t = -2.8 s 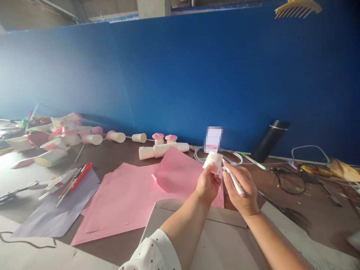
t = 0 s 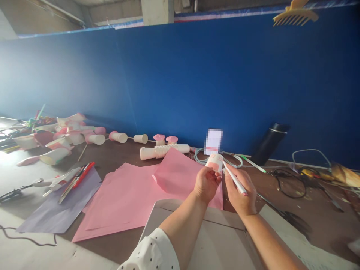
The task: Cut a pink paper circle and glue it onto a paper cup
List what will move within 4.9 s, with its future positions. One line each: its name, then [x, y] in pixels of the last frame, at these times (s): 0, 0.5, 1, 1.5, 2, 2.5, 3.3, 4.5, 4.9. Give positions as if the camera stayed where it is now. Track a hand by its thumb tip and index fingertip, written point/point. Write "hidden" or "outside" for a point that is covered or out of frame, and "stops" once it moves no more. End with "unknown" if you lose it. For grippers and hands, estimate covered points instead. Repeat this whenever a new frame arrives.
left hand: [212, 168]/[213, 167] [215, 169]/[214, 167] [216, 168]/[216, 168] [217, 169]/[218, 170] [218, 170]/[219, 171] [220, 172]/[222, 170] [219, 172]/[219, 172] [216, 170]/[216, 170] [216, 171]/[216, 171]

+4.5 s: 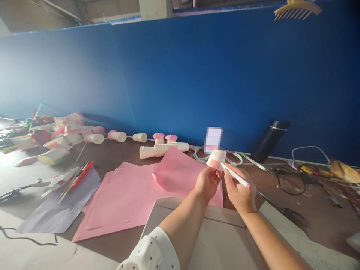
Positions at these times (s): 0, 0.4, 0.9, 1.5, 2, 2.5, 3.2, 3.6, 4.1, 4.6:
left hand: [216, 168]/[216, 168] [216, 168]/[216, 169] [216, 169]/[216, 169] [216, 169]/[217, 168] [216, 169]/[216, 168] [217, 169]/[216, 169] [221, 168]/[220, 169] stops

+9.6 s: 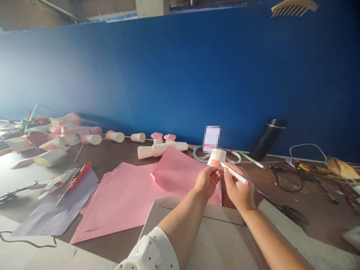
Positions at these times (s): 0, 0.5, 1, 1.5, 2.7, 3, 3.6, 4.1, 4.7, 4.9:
white paper cup with pink markings: [217, 158] [217, 159] [217, 159] [216, 159] [228, 171] [229, 175] [228, 177] [223, 179] stops
white marker with pink end: [235, 173] [235, 173] [235, 174] [235, 174] [250, 170] [248, 171] [242, 173] [240, 172] stops
pink marker cap: [198, 180] [198, 180] [198, 180] [198, 180] [198, 180] [198, 180] hidden hidden [208, 171] [210, 170]
left hand: [216, 167]/[218, 167] [217, 168]/[219, 168] [217, 168]/[219, 167] [217, 167]/[218, 167] [226, 177]/[224, 176] [224, 180]/[220, 176] [212, 177]/[213, 177] [196, 182]/[197, 175] [205, 173]/[209, 171] [208, 172]/[213, 171]
right hand: [226, 170]/[224, 164] [226, 170]/[224, 164] [225, 169]/[224, 165] [225, 169]/[223, 166] [241, 166]/[242, 157] [239, 167]/[238, 158] [233, 167]/[233, 159] unknown

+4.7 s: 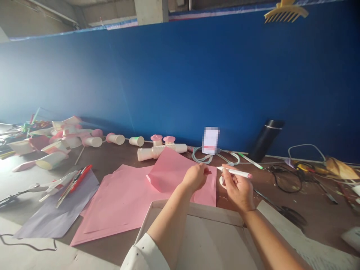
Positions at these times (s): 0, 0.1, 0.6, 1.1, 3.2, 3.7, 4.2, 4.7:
white marker with pink end: [236, 172] [236, 171] [233, 171] [232, 166] [240, 183] stops
pink marker cap: [208, 173] [209, 171] [212, 172] [214, 172] [241, 189] stops
curled pink paper sheet: [176, 173] [176, 173] [176, 173] [176, 173] [176, 175] [182, 173] [177, 170] [184, 169]
black scissors: [281, 210] [281, 210] [281, 210] [281, 210] hidden [230, 185] [225, 191] [225, 186]
left hand: [204, 174]/[208, 172] [207, 173]/[212, 172] [214, 173]/[218, 172] [216, 174]/[220, 173] [206, 174]/[205, 174] [209, 166]/[208, 167] [203, 163]/[202, 164] [229, 172]/[223, 188]

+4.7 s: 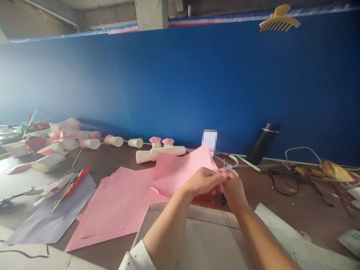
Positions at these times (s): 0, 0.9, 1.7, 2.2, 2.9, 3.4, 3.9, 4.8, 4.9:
curled pink paper sheet: [183, 172] [204, 158] [194, 143] [202, 154] [172, 156] [175, 156] stops
black scissors: [224, 189] [231, 185] [231, 187] [227, 188] [207, 190] [208, 191] [208, 189] [212, 178] [212, 177]
left hand: [227, 175]/[221, 191] [207, 164]/[211, 162] [209, 160]/[208, 157] [202, 164]/[202, 163] [185, 162]/[188, 163] [187, 162]/[189, 162] [190, 162]/[191, 163] stops
right hand: [216, 171]/[215, 176] [227, 166]/[225, 167] [227, 166]/[228, 170] [222, 169]/[221, 170] [205, 182]/[209, 178] [213, 201]/[214, 196] [215, 196]/[212, 193] [213, 179]/[212, 176] [214, 178]/[213, 175]

